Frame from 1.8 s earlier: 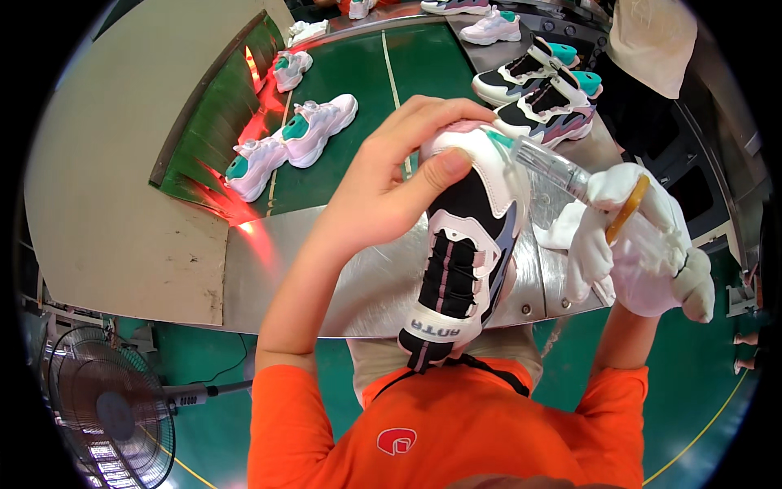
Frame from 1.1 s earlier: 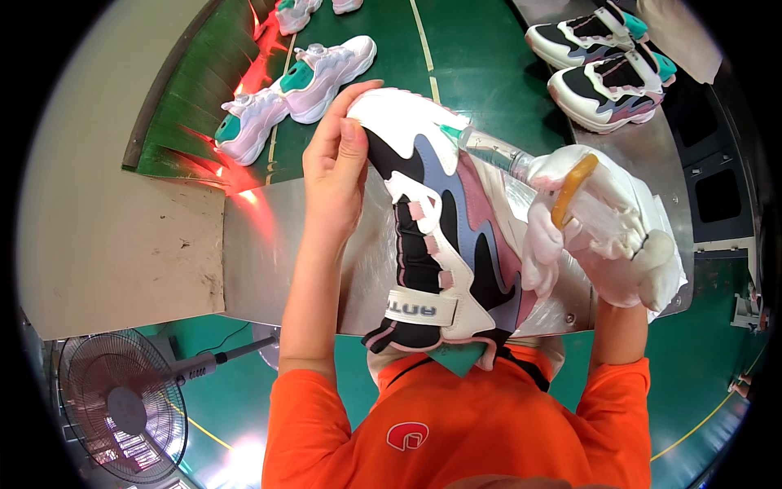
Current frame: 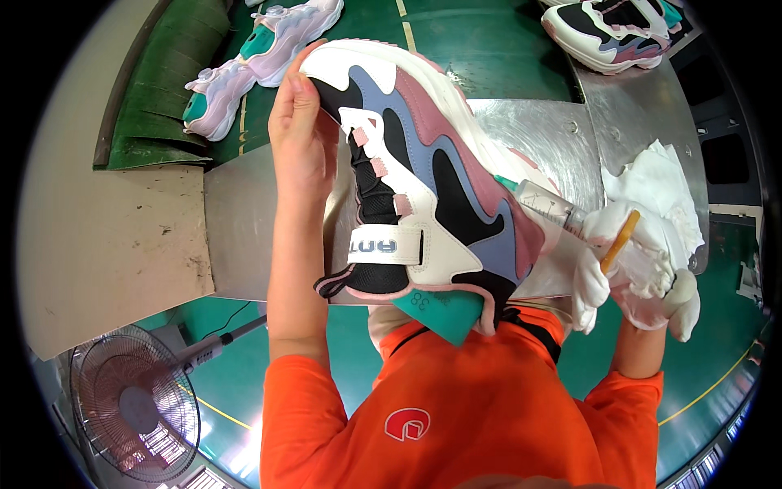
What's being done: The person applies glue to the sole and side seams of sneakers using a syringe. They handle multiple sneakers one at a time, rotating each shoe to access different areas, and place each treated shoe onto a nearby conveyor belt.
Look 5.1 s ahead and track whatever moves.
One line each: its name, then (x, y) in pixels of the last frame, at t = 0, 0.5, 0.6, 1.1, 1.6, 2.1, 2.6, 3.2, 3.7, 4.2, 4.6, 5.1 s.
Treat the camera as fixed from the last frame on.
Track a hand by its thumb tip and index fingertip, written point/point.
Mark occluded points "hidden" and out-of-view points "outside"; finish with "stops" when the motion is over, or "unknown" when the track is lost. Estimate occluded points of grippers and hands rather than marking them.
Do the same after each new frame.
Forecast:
black, white and pink sneaker: (434, 189) (439, 186) (434, 186) (403, 192) (407, 155) (387, 200) (405, 202) (427, 220) (451, 230) (447, 198) (454, 187) (484, 248)
glue syringe with green tip: (558, 210) (589, 241) (588, 237) (597, 232) (602, 220) (578, 212) (578, 212) (597, 221) (587, 240) (602, 257) (632, 231) (637, 250)
left hand: (300, 73)/(324, 47) (307, 71)/(329, 51) (306, 73)/(328, 54) (297, 85)/(318, 87) (324, 114)/(322, 100) (295, 235)/(308, 225) (321, 263)/(341, 255) (385, 324)/(395, 308) (431, 346)/(436, 325) (359, 296)/(373, 289) (425, 241)/(384, 133) (444, 291)/(452, 251)
right hand: (689, 351)/(593, 227) (678, 364)/(612, 252) (678, 354)/(612, 254) (672, 303)/(607, 248) (665, 331)/(599, 236) (599, 356)/(606, 258) (599, 344)/(607, 304) (629, 341)/(574, 236) (586, 371)/(567, 253) (580, 381)/(593, 272) (565, 342)/(617, 247) (629, 335)/(636, 255)

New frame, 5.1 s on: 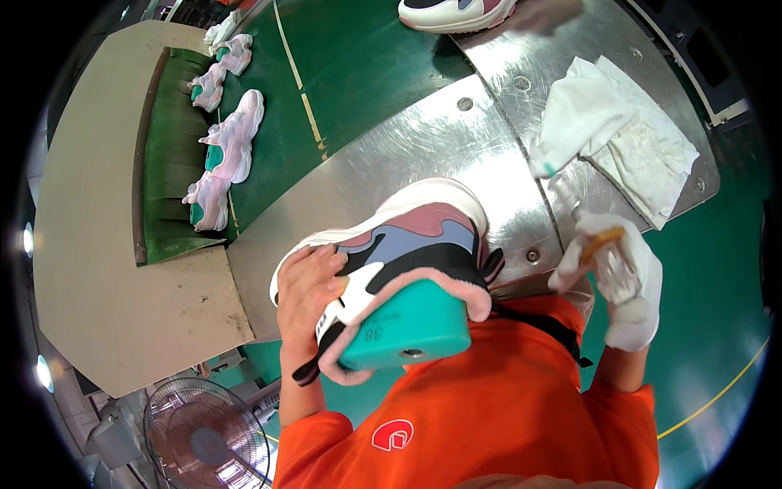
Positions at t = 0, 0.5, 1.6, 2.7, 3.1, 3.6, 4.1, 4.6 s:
black, white and pink sneaker: (385, 263) (387, 261) (386, 220) (307, 159) (295, 70) (298, 58) (319, 49) (319, 49)
black, white and pink sneaker: (457, 13) (457, 13) (457, 13) (457, 13) (457, 13) (457, 13) (457, 13) outside
glue syringe with green tip: (572, 205) (516, 145) (516, 218) (604, 134) (630, 153) (633, 148) (639, 145) (644, 146)
left hand: (360, 307)/(343, 275) (354, 297)/(342, 276) (356, 263)/(338, 225) (294, 162)/(288, 150) (284, 55)/(274, 61) (268, 87)/(288, 98) (368, 85)/(370, 80) outside/(480, 8)
right hand: (589, 316)/(580, 211) (514, 290)/(521, 157) (593, 378)/(530, 238) (545, 241)/(588, 148) (577, 226)/(620, 163) (587, 221)/(627, 160) (602, 210)/(637, 151) (608, 206)/(642, 150)

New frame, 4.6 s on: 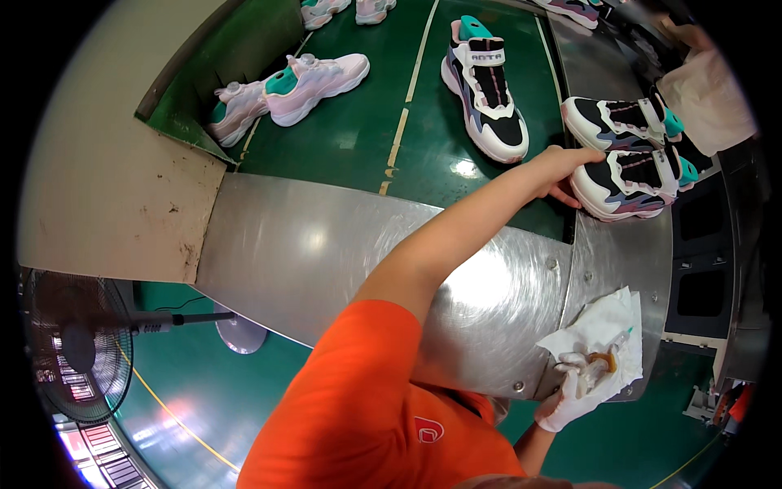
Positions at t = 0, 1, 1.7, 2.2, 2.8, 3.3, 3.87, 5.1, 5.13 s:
black, white and pink sneaker: (627, 183) (490, 321) (432, 378) (404, 342) (397, 336) (405, 335) (410, 341) (429, 351) (430, 350)
glue syringe with green tip: (617, 347) (608, 321) (615, 349) (493, 336) (451, 329) (471, 340) (497, 354) (555, 373) (556, 372)
left hand: (598, 159)/(590, 176) (496, 420)/(504, 402) (389, 354)/(400, 347) (394, 392)/(408, 384) (397, 411)/(409, 389) (395, 392)/(407, 392) (397, 385)/(407, 387) (396, 391)/(407, 373) (395, 388)/(408, 373)
right hand: (572, 370)/(613, 347) (583, 332)/(622, 319) (589, 383)/(607, 354) (610, 439)/(531, 350) (555, 446)/(483, 332) (578, 469)/(505, 355) (606, 471)/(533, 376) (642, 472)/(583, 388) (644, 470)/(585, 388)

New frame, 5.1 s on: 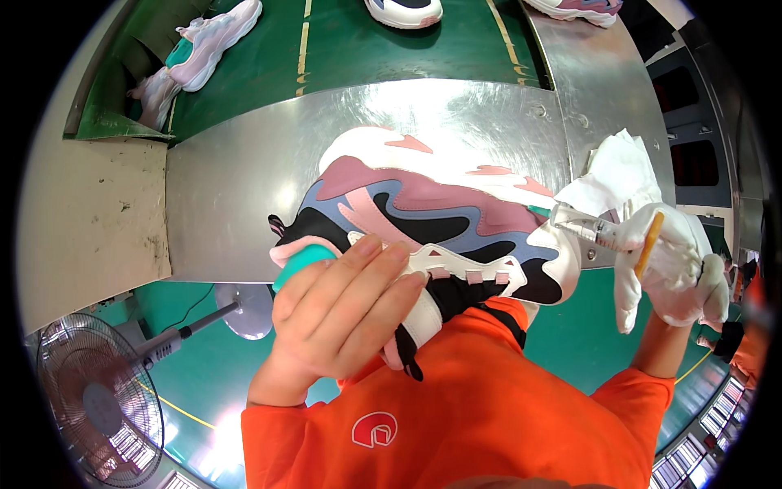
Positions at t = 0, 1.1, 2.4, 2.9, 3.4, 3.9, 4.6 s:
black, white and pink sneaker: (425, 230) (466, 229) (487, 199) (500, 155) (501, 136) (504, 135) (486, 208)
glue syringe with green tip: (589, 227) (604, 241) (615, 244) (575, 220) (574, 209) (581, 211) (632, 217)
left hand: (398, 299)/(408, 274) (410, 286)/(414, 266) (439, 266)/(441, 214) (451, 184)/(443, 111) (476, 122)/(435, 71) (480, 121)/(437, 83) (429, 278)/(431, 233)
right hand: (729, 333)/(627, 244) (694, 319)/(637, 257) (631, 371)/(600, 265) (550, 352)/(575, 305) (539, 336)/(564, 251) (546, 339)/(579, 282) (586, 288)/(621, 227)

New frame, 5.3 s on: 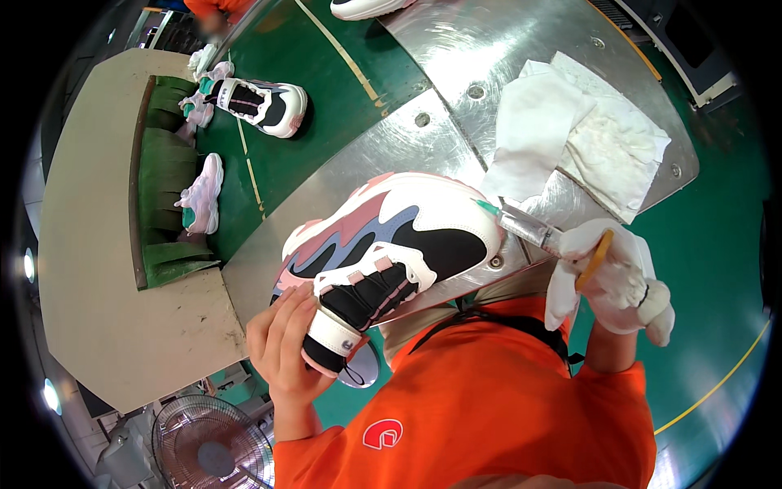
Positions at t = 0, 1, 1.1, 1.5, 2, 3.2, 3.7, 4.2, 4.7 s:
black, white and pink sneaker: (381, 259) (389, 260) (390, 261) (390, 243) (382, 213) (309, 316) (306, 307) (316, 285) (393, 272)
glue syringe with green tip: (534, 231) (553, 246) (558, 249) (607, 144) (612, 167) (232, 311) (295, 270) (338, 194) (417, 233)
left hand: (355, 325)/(311, 299) (356, 325)/(318, 299) (356, 327)/(320, 300) (359, 345)/(318, 269) (475, 202)/(478, 163) (253, 277)/(243, 162) (262, 265)/(251, 150) (229, 244)/(234, 162) (251, 225)/(293, 172)
right hand: (658, 344)/(555, 241) (641, 354)/(577, 261) (649, 359)/(584, 265) (582, 286)/(604, 168) (550, 283)/(596, 191) unknown

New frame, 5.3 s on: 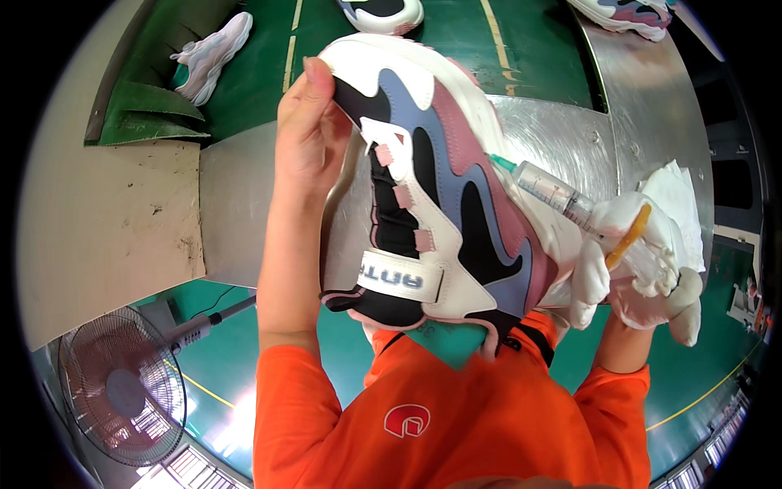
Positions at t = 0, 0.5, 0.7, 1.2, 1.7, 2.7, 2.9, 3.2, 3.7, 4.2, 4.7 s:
black, white and pink sneaker: (437, 202) (439, 203) (438, 205) (432, 205) (419, 200) (386, 206) (396, 206) (397, 211) (408, 220) (426, 230) (464, 235)
glue syringe with green tip: (558, 196) (579, 252) (589, 268) (593, 259) (599, 259) (579, 245) (577, 245) (584, 245) (595, 245) (601, 248) (599, 267)
left hand: (304, 62)/(361, 53) (308, 58)/(357, 53) (309, 59)/(355, 58) (302, 62)/(344, 68) (322, 42)/(368, 63) (298, 236)/(315, 233) (312, 249)/(325, 238) (318, 253)/(326, 237) (332, 294)/(351, 276) (380, 343)/(388, 320) (419, 355)/(419, 331)
right hand: (656, 309)/(601, 216) (659, 346)/(621, 264) (658, 352)/(625, 274) (655, 344)/(626, 275) (638, 340)/(607, 276) (610, 383)/(616, 343) (595, 391)/(611, 350) (589, 387)/(610, 316) (588, 396)/(613, 279) (604, 398)/(586, 258) (558, 411)/(590, 293)

